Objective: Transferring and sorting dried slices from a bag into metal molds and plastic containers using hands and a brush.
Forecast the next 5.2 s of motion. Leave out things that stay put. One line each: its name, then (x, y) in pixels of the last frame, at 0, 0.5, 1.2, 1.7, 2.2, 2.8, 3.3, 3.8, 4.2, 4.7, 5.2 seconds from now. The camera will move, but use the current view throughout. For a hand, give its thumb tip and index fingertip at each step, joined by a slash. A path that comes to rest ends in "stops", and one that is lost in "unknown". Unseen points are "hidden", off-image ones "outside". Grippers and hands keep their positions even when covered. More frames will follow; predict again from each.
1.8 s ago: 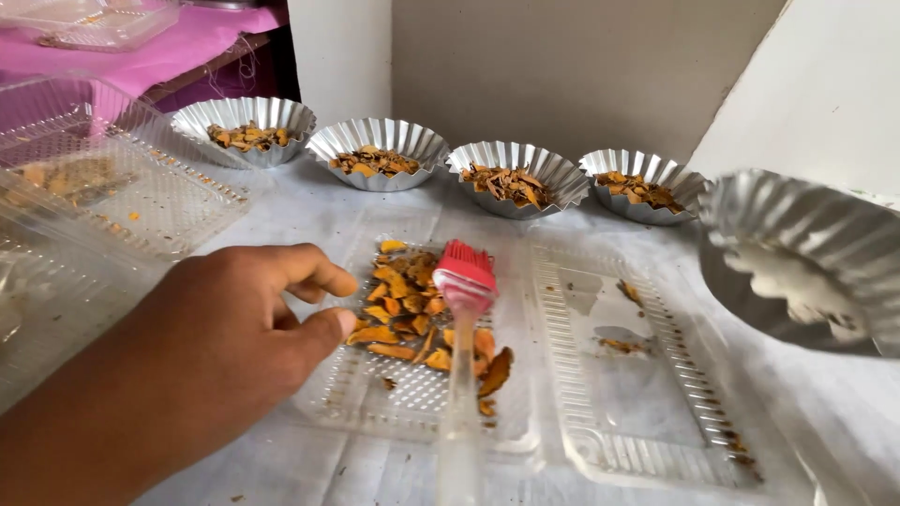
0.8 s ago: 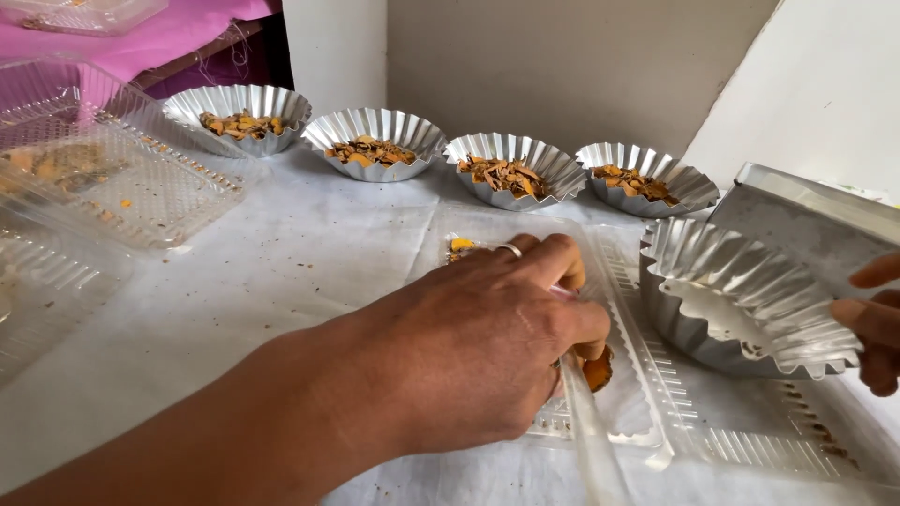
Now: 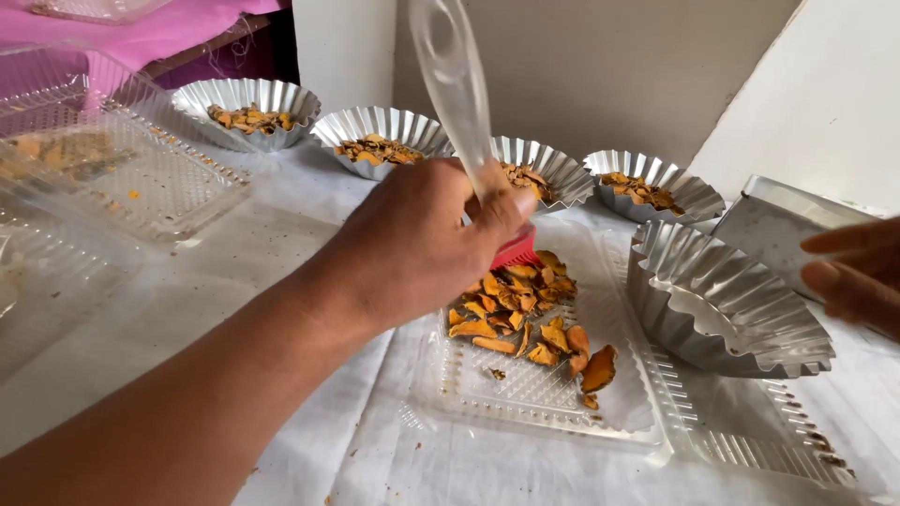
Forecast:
red silicone brush with clear handle: (482, 169) (399, 117) (394, 128) (493, 95) (413, 101) (426, 110) (421, 96) (432, 104) (420, 104) (396, 79) (484, 136)
dried orange slice: hidden (514, 284) (658, 198) (653, 192) (716, 273) (738, 345) stops
dried orange slice: hidden hidden hidden hidden hidden (551, 280) (567, 200) (710, 272) hidden hidden hidden
left hand: (527, 198)/(516, 235) (444, 95)/(432, 157) (439, 113)/(430, 168) (546, 54)/(545, 127) (461, 78)/(456, 134) (465, 90)/(455, 148) (473, 71)/(467, 137) (471, 74)/(455, 145) (464, 77)/(449, 152) (459, 48)/(454, 119) (534, 112)/(510, 172)
right hand: (810, 271)/(812, 247) (531, 282)/(511, 273) (691, 198)/(672, 182) (688, 195)/(673, 202) (754, 241)/(732, 247) (558, 274)/(538, 278) (593, 197)/(589, 177) (715, 258)/(704, 254) (544, 309)/(522, 272) (584, 207)/(556, 204) (600, 174)/(548, 162)

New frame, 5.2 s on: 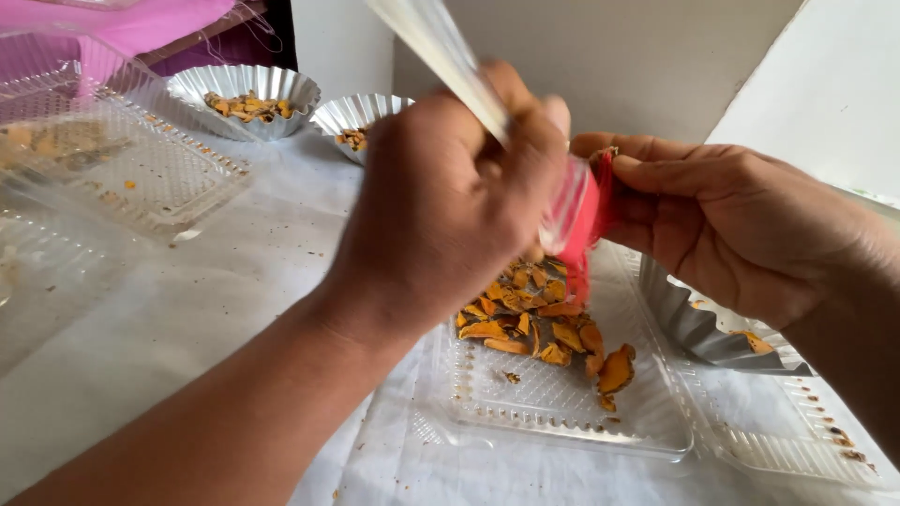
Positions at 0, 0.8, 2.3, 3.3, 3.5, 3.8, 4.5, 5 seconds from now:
red silicone brush with clear handle: (499, 126) (448, 90) (435, 96) (420, 80) (411, 78) (442, 101) (429, 108) (425, 111)
dried orange slice: (605, 157) (715, 260) hidden hidden hidden hidden hidden hidden
pinch of dried orange slices: hidden hidden hidden (508, 306) (533, 264) (607, 198) hidden hidden
left hand: (554, 100)/(527, 165) (497, 59)/(476, 129) (495, 68)/(481, 140) (456, 44)/(440, 123) (458, 40)/(437, 120) (481, 54)/(465, 133) (470, 84)/(454, 142) (470, 89)/(461, 156)
right hand: (614, 166)/(559, 153) (714, 276)/(729, 263) (664, 159)/(624, 166) (520, 325)/(498, 312) (545, 282)/(533, 278) (628, 195)/(594, 197) (783, 243)/(745, 230) (575, 362)/(527, 285)

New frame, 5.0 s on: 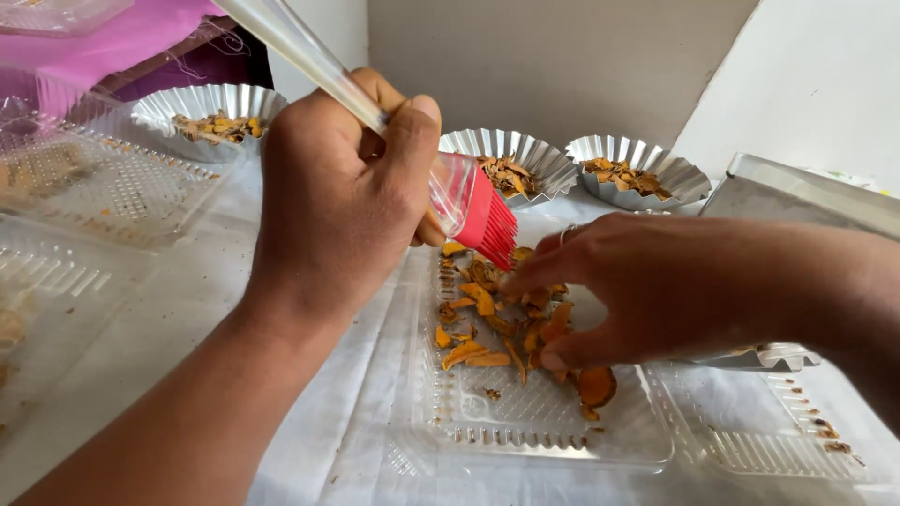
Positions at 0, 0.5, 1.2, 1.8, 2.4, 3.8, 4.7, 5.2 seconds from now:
red silicone brush with clear handle: (382, 126) (388, 141) (428, 78) (395, 135) (442, 182) (460, 109) (408, 108) (419, 106)
pinch of dried orange slices: (541, 326) (537, 339) (621, 199) (704, 229) (694, 311) hidden hidden hidden
left hand: (426, 102)/(423, 168) (433, 120)/(417, 184) (432, 61)/(441, 119) (432, 108)/(432, 161) (476, 160)/(475, 222) (465, 33)/(405, 109) (429, 80)/(393, 149) (438, 75)/(386, 140)
right hand: (557, 362)/(507, 288) (544, 361)/(526, 350) (627, 214)/(621, 219) (697, 228)/(693, 216) (648, 279)/(634, 263) (603, 211)/(562, 186) (603, 270)/(583, 236) (547, 291)/(530, 299)

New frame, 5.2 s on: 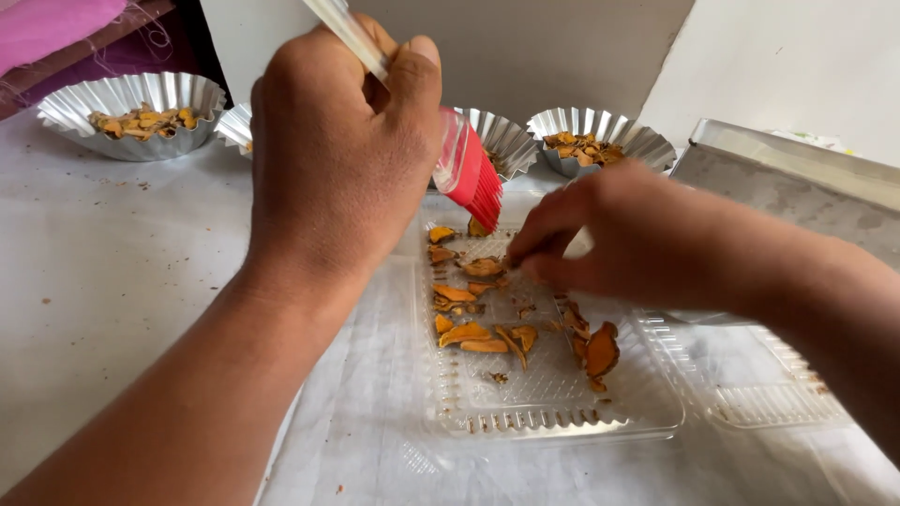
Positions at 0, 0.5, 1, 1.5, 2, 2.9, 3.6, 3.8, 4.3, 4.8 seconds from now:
red silicone brush with clear handle: (394, 84) (394, 45) (389, 72) (347, 58) (354, 62) (443, 81) (397, 159) (386, 154) (334, 144) (336, 154)
pinch of dried orange slices: (523, 267) (578, 137) (655, 246) hidden hidden hidden hidden hidden hidden hidden
pinch of dried orange slices: hidden hidden (465, 294) (465, 294) (472, 297) (587, 140) (665, 239) hidden hidden hidden
left hand: (411, 49)/(362, 124) outside/(367, 108) (416, 22)/(384, 113) outside/(269, 77) (344, 24)/(293, 92) outside/(379, 112) (434, 140)/(432, 214) (427, 138)/(410, 202) (342, 120)/(345, 192) (346, 124)/(337, 196)
right hand: (538, 268)/(521, 277) (591, 134)/(555, 132) (672, 233)/(649, 220) (476, 359)/(463, 215) (493, 319)/(478, 316) (615, 142)/(584, 143) (672, 246)/(652, 233) (659, 242)/(643, 235) (522, 237)/(469, 203) (517, 251)/(475, 226)

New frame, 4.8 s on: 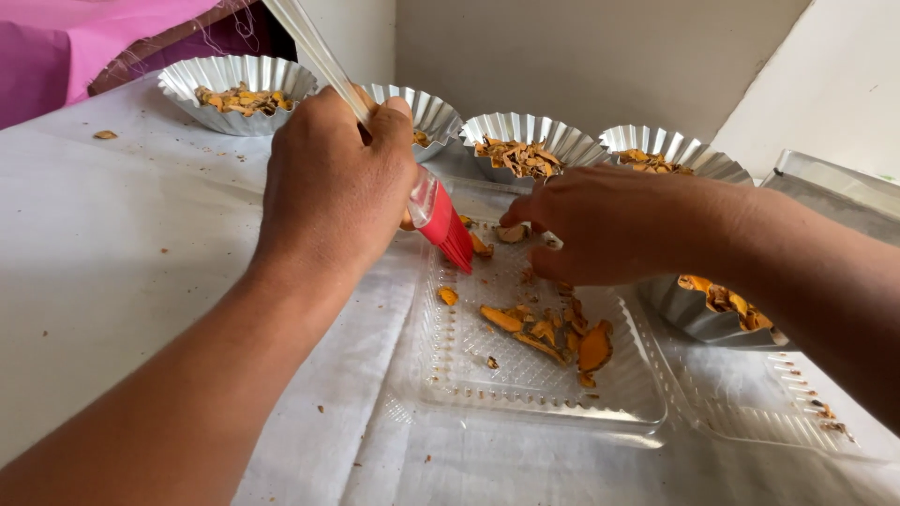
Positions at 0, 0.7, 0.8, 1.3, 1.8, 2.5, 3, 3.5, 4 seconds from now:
red silicone brush with clear handle: (374, 134) (371, 108) (366, 103) (378, 107) (384, 113) (384, 113) (381, 105) (460, 74) (429, 83)
pinch of dried orange slices: hidden hidden (591, 350) (586, 344) (564, 297) (542, 296) (549, 266) (613, 187) (643, 160)
left hand: (388, 108)/(369, 171) (394, 79)/(383, 128) (395, 81)/(384, 127) (405, 86)/(396, 124) (410, 90)/(397, 126) (411, 91)/(391, 133) (418, 71)/(405, 128) outside/(458, 105) (473, 36)/(447, 115)
right hand: (536, 252)/(501, 225) (525, 246)/(494, 261) (513, 256)/(473, 238) (594, 339)/(519, 269) (544, 288)/(517, 261) (547, 313)/(528, 303) (562, 298)/(547, 269) (633, 202)/(608, 187) (676, 185)/(637, 165)

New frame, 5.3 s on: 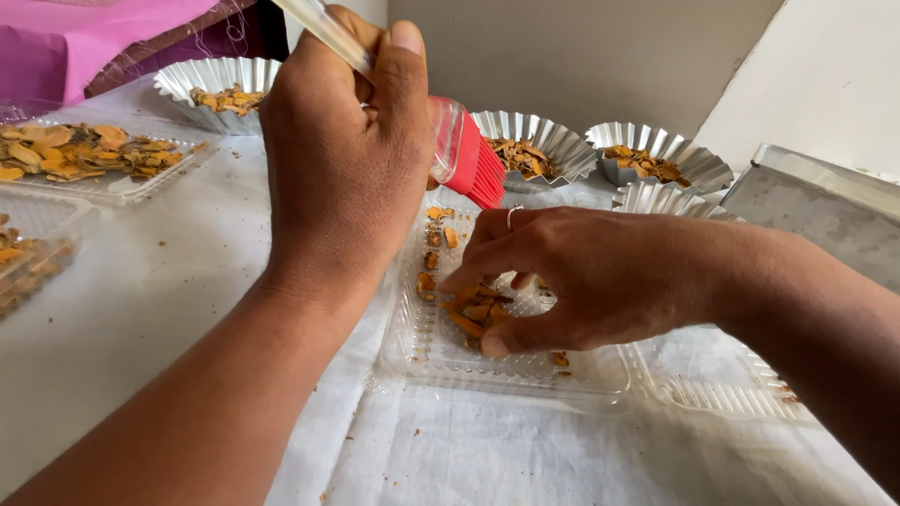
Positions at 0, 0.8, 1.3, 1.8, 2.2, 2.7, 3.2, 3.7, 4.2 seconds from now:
red silicone brush with clear handle: (382, 82) (420, 98) (386, 85) (379, 90) (381, 100) (382, 110) (386, 108) (388, 110) (392, 115)
pinch of dried orange slices: (475, 309) (591, 159) (681, 98) (688, 269) hidden hidden hidden hidden hidden
left hand: (399, 29)/(383, 99) (400, 2)/(389, 97) (384, 22)/(365, 114) (396, 41)/(380, 94) (402, 70)/(394, 111) (406, 85)/(393, 124) (415, 89)/(402, 115) (419, 94)/(406, 124) (420, 97)/(409, 132)
right hand: (490, 359)/(449, 319) (603, 149)/(574, 146) (699, 105)/(659, 93) (617, 200)/(602, 181) (414, 297)/(469, 250) (435, 283)/(433, 285) (555, 278)/(520, 223) (553, 271)/(500, 259) (514, 281)/(491, 248)

